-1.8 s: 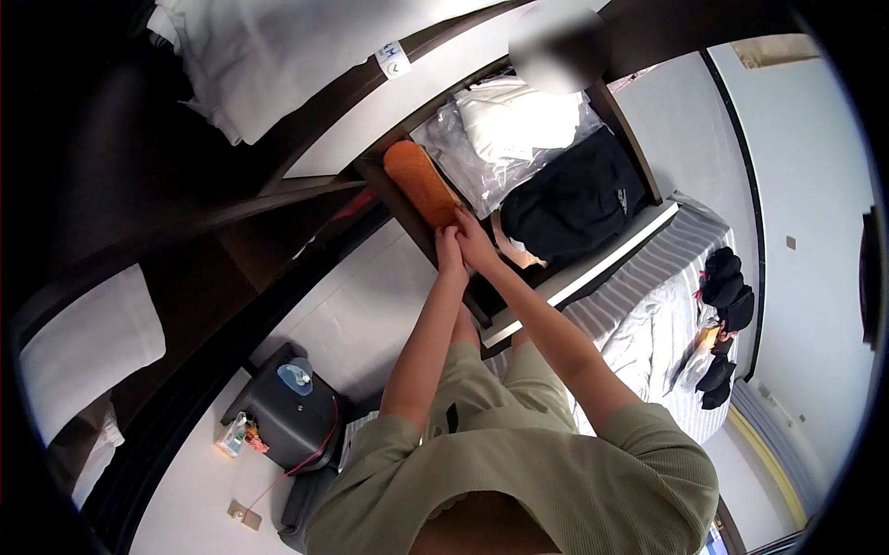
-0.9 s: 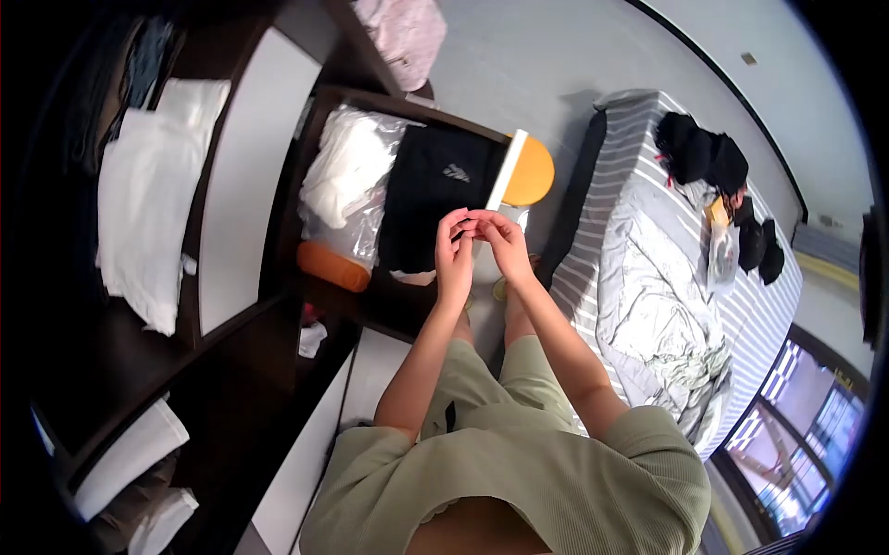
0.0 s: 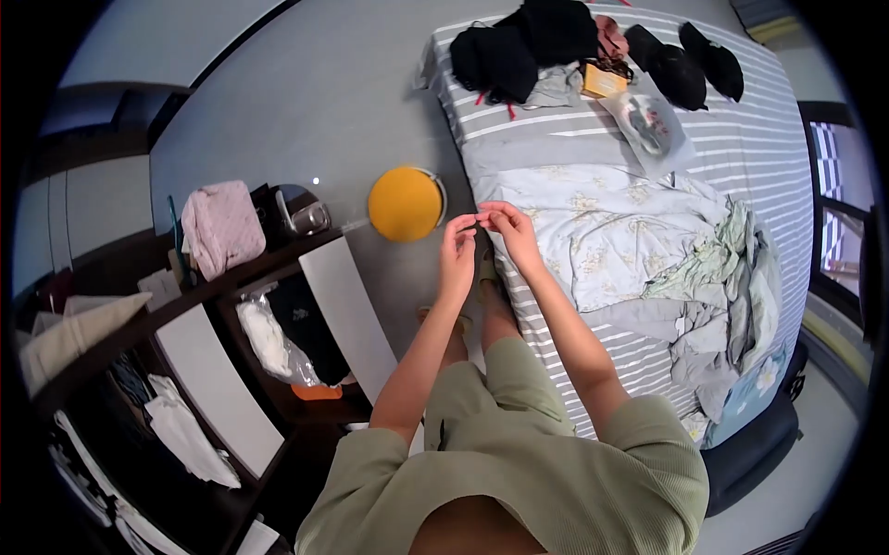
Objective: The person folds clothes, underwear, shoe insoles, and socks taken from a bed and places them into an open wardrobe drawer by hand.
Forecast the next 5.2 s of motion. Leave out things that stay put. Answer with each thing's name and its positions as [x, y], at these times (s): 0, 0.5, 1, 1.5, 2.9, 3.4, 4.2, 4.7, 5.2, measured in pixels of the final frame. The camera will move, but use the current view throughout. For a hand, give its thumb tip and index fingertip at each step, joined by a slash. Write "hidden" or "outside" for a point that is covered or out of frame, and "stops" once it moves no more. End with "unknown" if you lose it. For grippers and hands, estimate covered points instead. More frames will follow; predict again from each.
light grey no-show sock: [551, 92] [551, 92] [551, 92] [549, 96] [502, 169] [384, 247] [310, 383] [316, 404] [308, 393]
left hand: [471, 238]/[471, 219] [542, 187]/[542, 176] [547, 138]/[541, 128] [542, 116]/[535, 105] [463, 149]/[466, 144] [329, 264]/[336, 254] [277, 406]/[272, 403] [284, 423]/[280, 422] [293, 425]/[286, 424]
right hand: [494, 213]/[481, 206] [568, 175]/[558, 167] [575, 133]/[572, 122] [569, 104]/[576, 105] [556, 175]/[559, 174] [425, 239]/[429, 235] [315, 390]/[309, 386] [323, 417]/[319, 417] [325, 407]/[322, 403]

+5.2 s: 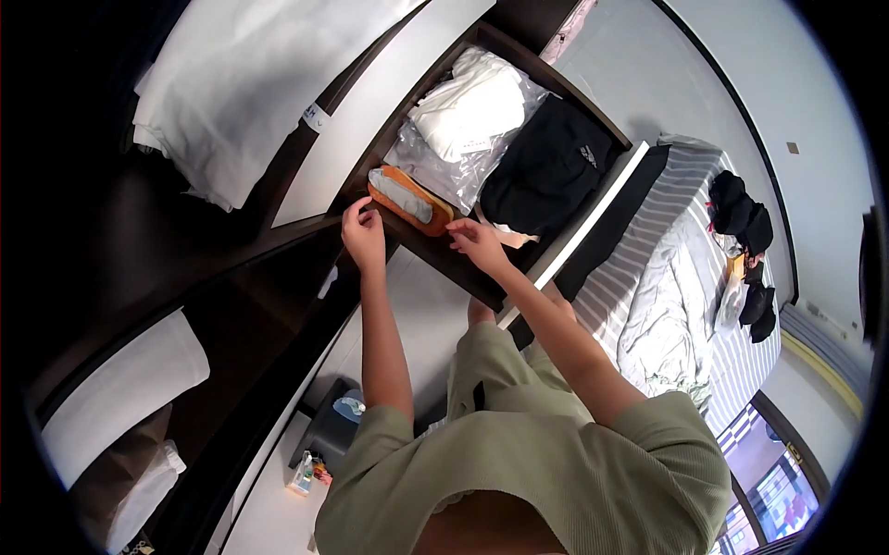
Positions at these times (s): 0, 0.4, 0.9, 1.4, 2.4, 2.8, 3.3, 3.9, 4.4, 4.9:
cream no-show sock: [719, 239] [719, 239] [719, 239] [719, 239] [719, 239] [719, 239] [718, 240] [733, 250] [734, 262] [733, 246]
left hand: [374, 210]/[369, 198] [414, 204]/[412, 190] [521, 197]/[524, 184] [644, 207]/[649, 196] [711, 256]/[715, 251] [712, 252]/[715, 242] [717, 249]/[716, 241] [732, 248]/[727, 248] [738, 258]/[735, 257] [730, 229]/[726, 226]
right hand: [455, 236]/[449, 227] [472, 227]/[464, 218] [550, 217]/[544, 204] [660, 218]/[656, 206] [724, 263]/[723, 256] [721, 255]/[719, 251] [718, 242]/[714, 243] [727, 255]/[726, 255] [736, 273]/[732, 261] [738, 260]/[737, 255]

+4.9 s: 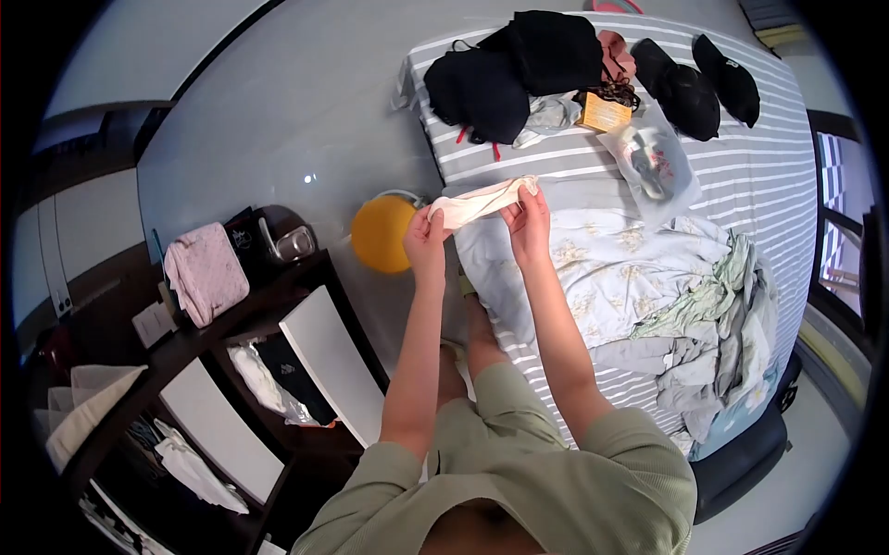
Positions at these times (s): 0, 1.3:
cream no-show sock: [482, 201] [284, 417]
left hand: [437, 210]/[439, 203] [273, 423]/[274, 417]
right hand: [525, 189]/[521, 178] [304, 404]/[294, 399]

